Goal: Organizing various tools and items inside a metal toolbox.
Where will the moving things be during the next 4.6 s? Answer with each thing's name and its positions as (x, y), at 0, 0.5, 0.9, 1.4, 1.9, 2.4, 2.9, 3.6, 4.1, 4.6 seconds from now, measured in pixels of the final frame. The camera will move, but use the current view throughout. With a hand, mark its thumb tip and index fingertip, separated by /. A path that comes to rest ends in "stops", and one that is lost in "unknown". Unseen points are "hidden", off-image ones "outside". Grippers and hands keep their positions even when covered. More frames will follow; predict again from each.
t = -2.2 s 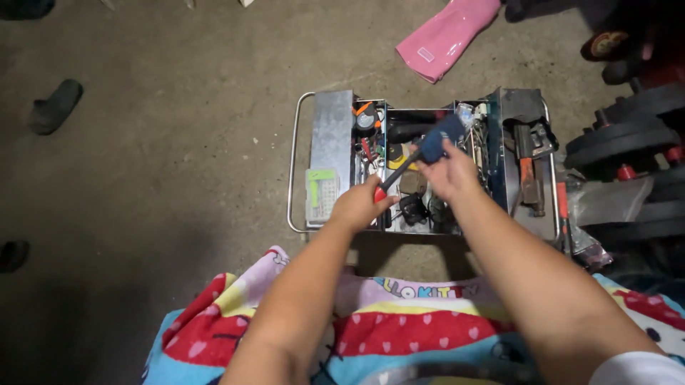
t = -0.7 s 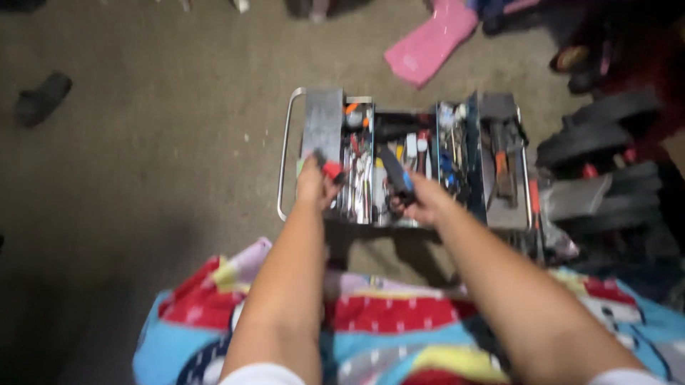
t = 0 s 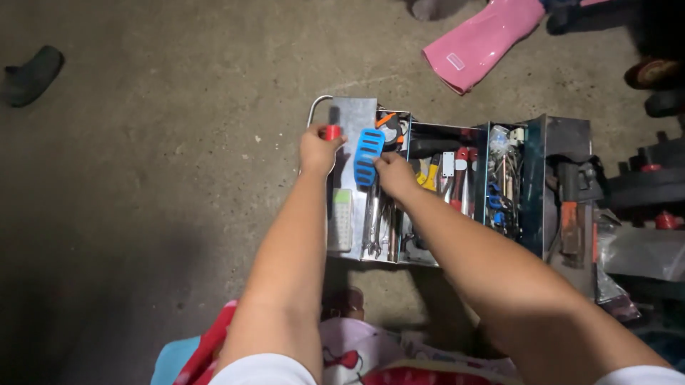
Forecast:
black detailing brush with red collar: (333, 144) (336, 132) (337, 127) (342, 116) (348, 117) (352, 117) (347, 118) (341, 118) (343, 117) (345, 122)
blue slotted pedal cover: (368, 157) (355, 157) (348, 157) (353, 134) (358, 143) stops
small black case with clear lid: hidden hidden hidden (423, 238) (407, 248) (437, 221) (387, 162) (338, 175) stops
Y-shaped socket wrench: hidden hidden hidden (416, 217) (416, 217) (416, 217) (416, 217) (416, 217) (416, 217) (422, 202)
left hand: (348, 142)/(327, 129) (336, 138)/(324, 117) (339, 130)/(332, 120) (367, 129)/(332, 113) (361, 126)/(336, 131) (360, 123)/(331, 119) (338, 127)/(332, 132) (333, 122)/(328, 130) (347, 120)/(324, 107) (446, 156)/(448, 133)
right hand: (373, 159)/(373, 161) (355, 157)/(370, 158) (359, 166)/(363, 155) (429, 237)/(440, 225) (414, 243)/(418, 241) (439, 219)/(451, 224) (409, 156)/(407, 151) (424, 170)/(418, 158) (421, 257)/(426, 240) (415, 244)/(414, 235)

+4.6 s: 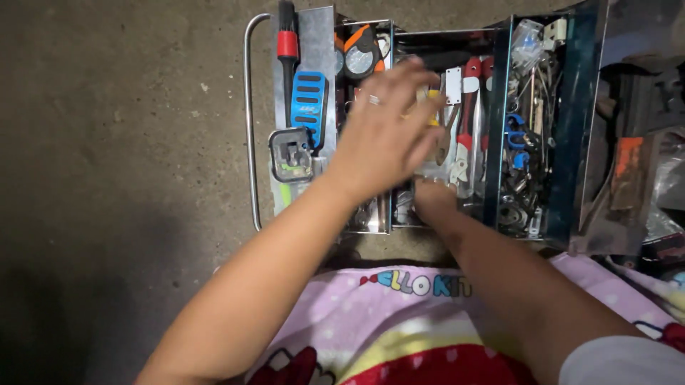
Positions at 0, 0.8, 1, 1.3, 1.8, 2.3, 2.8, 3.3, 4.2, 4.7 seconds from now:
Y-shaped socket wrench: (417, 165) (427, 130) (353, 171) (324, 179) (335, 164) (306, 171) (310, 166) (307, 172) (316, 180) (316, 180)
dark hex key: hidden hidden hidden hidden (309, 173) (285, 185) (291, 170) (286, 179) (274, 197) (274, 197)
dark hex key: hidden hidden hidden hidden hidden (313, 210) hidden hidden (333, 234) (333, 234)
red-handled universal wrench: (468, 115) (468, 115) (468, 115) (468, 115) (468, 115) (468, 115) (468, 115) (468, 115) (468, 115) (482, 109)
left hand: (438, 127)/(438, 89) (243, 131)/(235, 133) (263, 171)/(278, 170) (286, 188)/(290, 173) (277, 174)/(275, 163) (273, 194)/(275, 187) (282, 180)/(279, 170) (279, 168)/(277, 164) (434, 184)/(421, 153) (438, 165)/(443, 142)
right hand: (419, 196)/(419, 183) (424, 134)/(425, 137) (342, 186)/(336, 181) (331, 203)/(334, 178) (347, 180)/(349, 163) (319, 182)/(314, 168) (332, 177)/(322, 159) (326, 188)/(320, 147) (437, 165)/(452, 138) (451, 157)/(476, 141)

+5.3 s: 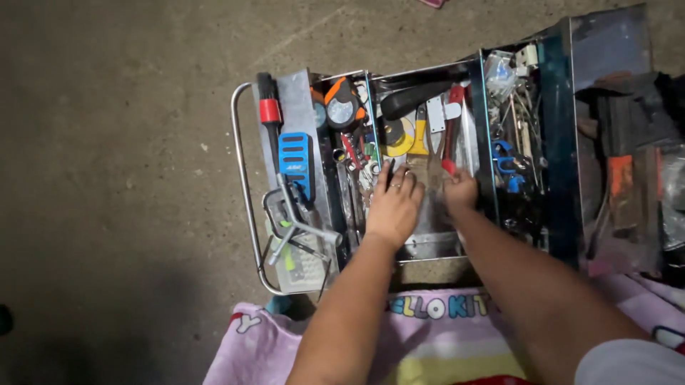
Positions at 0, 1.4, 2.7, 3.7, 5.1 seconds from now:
red-handled universal wrench: (451, 144) (423, 201) (222, 256) (273, 289) (246, 281)
bunch of yellow-handled paintbrush and small tools: (420, 140) (420, 140) (420, 140) (420, 140) (403, 158)
left hand: (415, 199)/(417, 184) (373, 234)/(367, 214) (247, 255)/(250, 264) (273, 283)/(261, 278) (385, 228)/(381, 194)
right hand: (447, 179)/(450, 171) (399, 214)/(395, 213) (243, 324)/(255, 314) (232, 306)/(217, 305) (392, 174)/(433, 133)

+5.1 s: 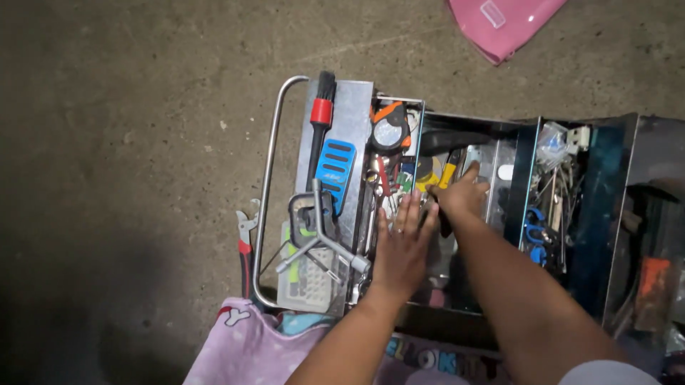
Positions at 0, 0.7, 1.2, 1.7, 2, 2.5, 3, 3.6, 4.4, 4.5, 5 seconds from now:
bunch of yellow-handled paintbrush and small tools: (446, 178) (448, 189) (454, 215) (414, 242) (256, 261) (216, 265) (259, 260) (257, 264) (255, 270) stops
black curved plastic handle: (447, 141) (447, 141) (447, 141) (447, 141) (447, 141) (447, 141) (447, 141) (447, 141) (433, 157) (436, 155) (461, 173)
left hand: (422, 239)/(433, 204) (423, 240)/(429, 206) (438, 246)/(434, 210) (423, 278)/(393, 195) (261, 304)/(259, 239) (233, 284)/(225, 262) (263, 277)/(238, 250) (240, 268)/(229, 243) (420, 211)/(414, 184) (417, 215)/(411, 189) (437, 205)/(435, 181)
right hand: (428, 190)/(480, 162) (437, 196)/(482, 165) (449, 206)/(455, 196) (410, 213)/(382, 214) (240, 232)/(228, 247) (225, 273)/(227, 279) (181, 305)/(158, 297) (430, 225)/(433, 212) (432, 173)/(437, 163) (430, 176)/(434, 163) (436, 188)/(440, 178)

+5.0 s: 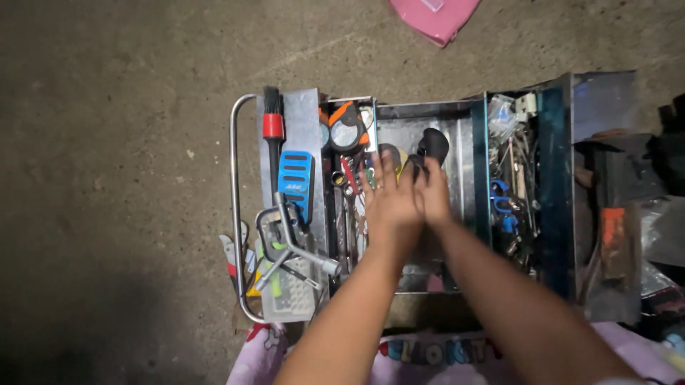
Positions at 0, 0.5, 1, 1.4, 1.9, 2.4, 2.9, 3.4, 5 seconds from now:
black curved plastic handle: (431, 153) (427, 160) (363, 173) (394, 174) (454, 196) (121, 243) (183, 281) (181, 260) hidden
yellow and gray abrasive discs: (391, 160) (391, 160) (406, 191) (417, 215) (432, 245) (166, 337) (185, 299) (185, 272) hidden
left hand: (412, 189)/(406, 165) (452, 193)/(410, 162) (386, 192)/(357, 174) (409, 200)/(384, 174) (444, 230)/(434, 178) (161, 251)/(134, 246) (205, 278)/(200, 282) (199, 251)/(188, 256) outside
right hand: (412, 171)/(414, 161) (429, 200)/(436, 162) (387, 180)/(381, 153) (406, 198)/(412, 180) (426, 205)/(418, 221) (194, 305)/(183, 267) (202, 281)/(204, 264) (191, 269)/(203, 243) outside

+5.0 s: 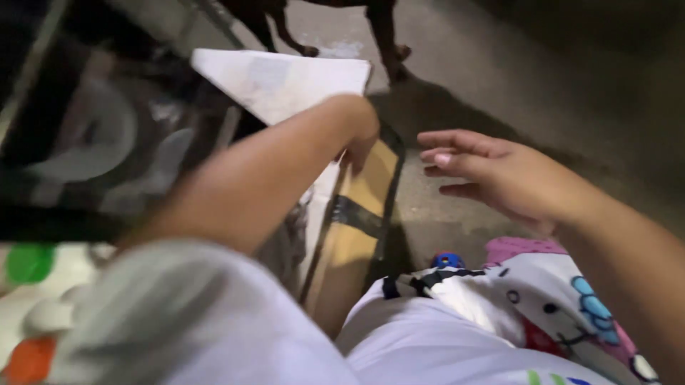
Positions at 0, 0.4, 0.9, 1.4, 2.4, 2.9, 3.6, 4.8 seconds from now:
whitish cleaning rag: (291, 237) (274, 237) (407, 167) outside outside outside outside outside
left hand: (370, 164)/(363, 152) (347, 192)/(347, 180) (454, 151)/(457, 140) outside outside outside outside outside
right hand: (445, 156)/(426, 139) (421, 152)/(413, 145) (484, 169)/(506, 117) outside outside outside outside outside

